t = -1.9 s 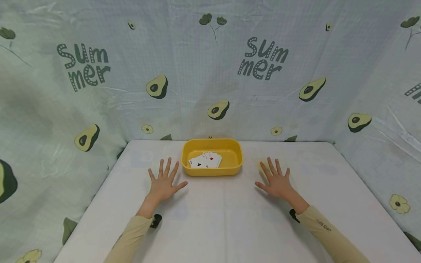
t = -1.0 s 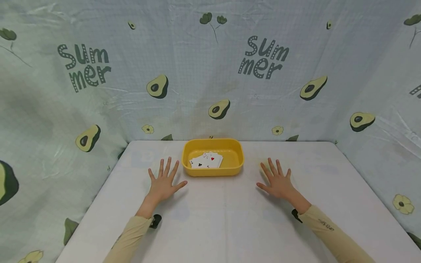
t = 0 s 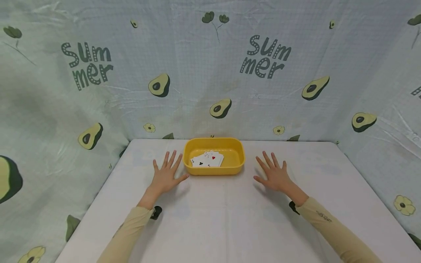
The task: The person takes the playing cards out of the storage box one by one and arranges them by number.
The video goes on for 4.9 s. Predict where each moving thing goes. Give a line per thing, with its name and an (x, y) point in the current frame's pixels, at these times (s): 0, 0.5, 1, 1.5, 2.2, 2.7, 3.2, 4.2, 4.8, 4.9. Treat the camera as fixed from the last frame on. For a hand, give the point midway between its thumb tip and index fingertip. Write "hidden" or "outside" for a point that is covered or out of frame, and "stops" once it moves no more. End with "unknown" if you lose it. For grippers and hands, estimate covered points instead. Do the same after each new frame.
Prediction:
ace of clubs playing card: (201, 162) (201, 162) (201, 162) (201, 162) (201, 162) (201, 162) (201, 161) (208, 160) (211, 157) (212, 156)
left hand: (182, 165) (182, 158) (185, 153) (191, 151) (196, 155) (197, 155) unknown
right hand: (253, 167) (245, 161) (233, 155) (225, 153) (209, 156) (202, 159) (199, 162) (207, 159) (209, 156) (210, 156)

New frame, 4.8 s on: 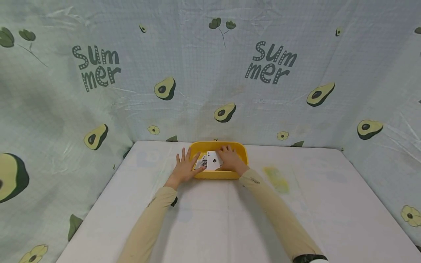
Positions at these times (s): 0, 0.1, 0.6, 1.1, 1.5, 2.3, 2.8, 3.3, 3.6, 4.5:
ace of clubs playing card: (214, 161) (215, 159) (220, 154) (230, 151) (242, 151) (266, 152) (277, 156) (277, 161) (274, 163) (272, 162)
right hand: (212, 160) (213, 159) (219, 154) (229, 150) (241, 151) (265, 153) (275, 157) (275, 161) (274, 163) (270, 162)

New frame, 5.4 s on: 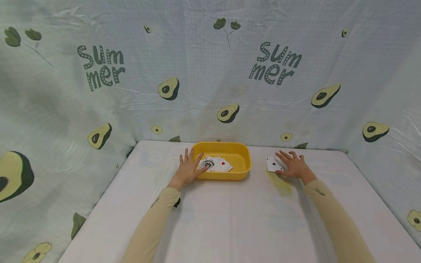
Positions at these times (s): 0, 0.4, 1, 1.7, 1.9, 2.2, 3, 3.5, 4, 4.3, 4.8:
ace of spades playing card: (209, 164) (209, 164) (209, 164) (209, 164) (209, 164) (209, 165) (213, 163) (218, 162) (221, 161) (222, 159) (224, 158)
right hand: (273, 163) (264, 157) (240, 155) (216, 159) (211, 160) (209, 161) (212, 165) (215, 164) (217, 160) (218, 159) (222, 157)

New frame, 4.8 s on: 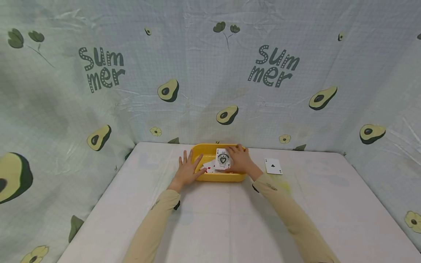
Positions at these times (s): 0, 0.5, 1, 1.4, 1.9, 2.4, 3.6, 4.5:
ace of spades playing card: (223, 159) (226, 156) (233, 158) (243, 156) (254, 157) (265, 155) (289, 158) (294, 166)
right hand: (222, 159) (227, 156) (234, 158) (243, 157) (255, 158) (267, 157) (291, 159) (294, 166)

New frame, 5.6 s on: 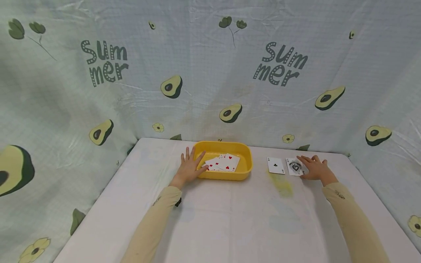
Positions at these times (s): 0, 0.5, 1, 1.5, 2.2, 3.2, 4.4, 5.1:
right hand: (296, 167) (296, 167) (288, 165) (273, 162) (247, 158) (225, 163) stops

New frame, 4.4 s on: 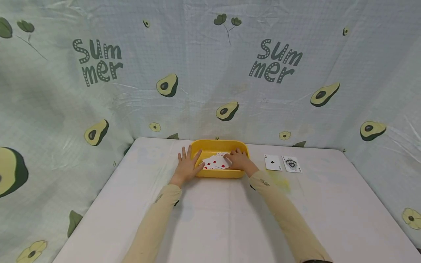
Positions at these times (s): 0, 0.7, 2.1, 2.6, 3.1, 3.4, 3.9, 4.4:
two of hearts playing card: (228, 161) (225, 160) (225, 157) (225, 155) (227, 153) (230, 152) (234, 154) (242, 157)
right hand: (222, 164) (223, 161) (222, 157) (224, 156) (226, 153) (229, 152) (234, 155) (242, 157)

